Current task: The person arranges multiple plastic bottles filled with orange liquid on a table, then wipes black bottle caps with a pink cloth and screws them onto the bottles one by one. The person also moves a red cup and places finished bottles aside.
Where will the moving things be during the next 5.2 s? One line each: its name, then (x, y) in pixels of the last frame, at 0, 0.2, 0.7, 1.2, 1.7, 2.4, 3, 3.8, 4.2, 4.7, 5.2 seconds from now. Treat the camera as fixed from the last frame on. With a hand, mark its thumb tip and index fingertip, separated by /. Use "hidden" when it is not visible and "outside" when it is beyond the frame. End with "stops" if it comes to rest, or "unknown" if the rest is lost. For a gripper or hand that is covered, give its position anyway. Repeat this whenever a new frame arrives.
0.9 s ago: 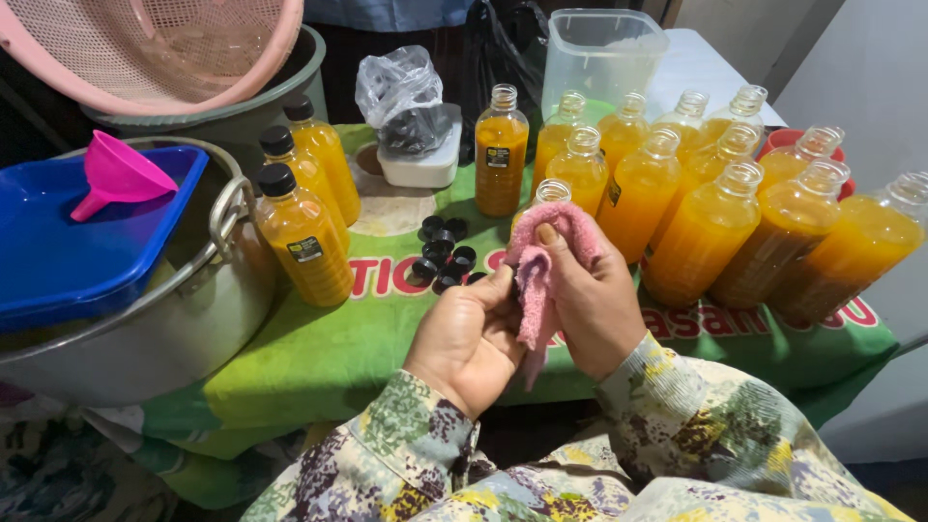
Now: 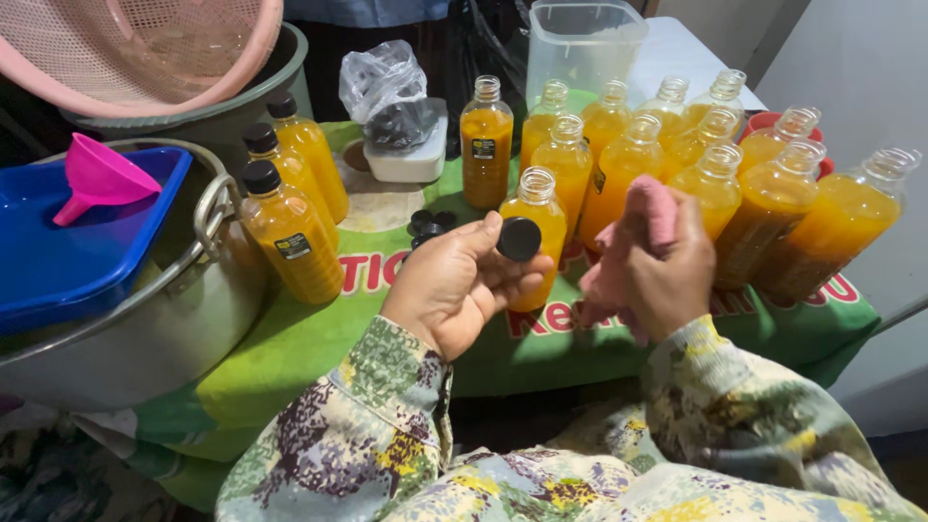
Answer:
pink cloth: (635, 246) (595, 272) (582, 285) stops
black bottle cap: (519, 238) (526, 235) (554, 194) (541, 175) stops
left hand: (494, 216)/(524, 227) (505, 219)/(513, 218) (527, 198)/(517, 197) (542, 226)/(521, 147) (539, 230)/(525, 151) (546, 230)/(505, 157) (551, 231)/(507, 161) (547, 235)/(510, 165) (543, 230)/(501, 163) stops
right hand: (618, 229)/(636, 200) (582, 251)/(618, 200) (554, 218)/(560, 175) (542, 197)/(539, 160) (549, 194)/(538, 161) (528, 194)/(539, 161) (536, 192)/(534, 164) (518, 200)/(534, 171) (529, 202)/(542, 152) (516, 199)/(550, 174) (529, 196)/(533, 169)

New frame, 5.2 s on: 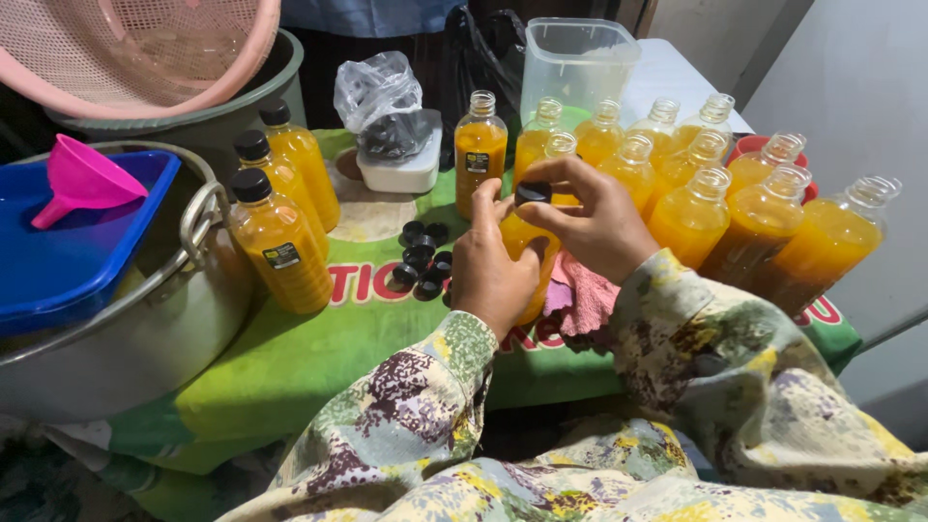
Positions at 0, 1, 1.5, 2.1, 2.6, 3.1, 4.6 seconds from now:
pink cloth: (583, 302) (583, 302) (583, 302) (583, 302) (583, 302) hidden (574, 285)
black bottle cap: (532, 193) (536, 192) (497, 177) (347, 136) (341, 134) (335, 125) (335, 116)
plastic bottle of orange liquid: (528, 261) (525, 258) (482, 256) (351, 206) (349, 198) (344, 187) (351, 181)
left hand: (537, 243)/(496, 180) (512, 273)/(464, 194) (449, 352)/(368, 287) (453, 357)/(374, 295) (454, 355)/(373, 295) (456, 359)/(376, 296) (487, 296)/(484, 290)
right hand: (525, 210)/(529, 183) (521, 262)/(538, 195) (476, 268)/(495, 217) (342, 221)/(377, 170) (339, 211)/(374, 164) (343, 212)/(376, 152) (579, 270)/(579, 268)

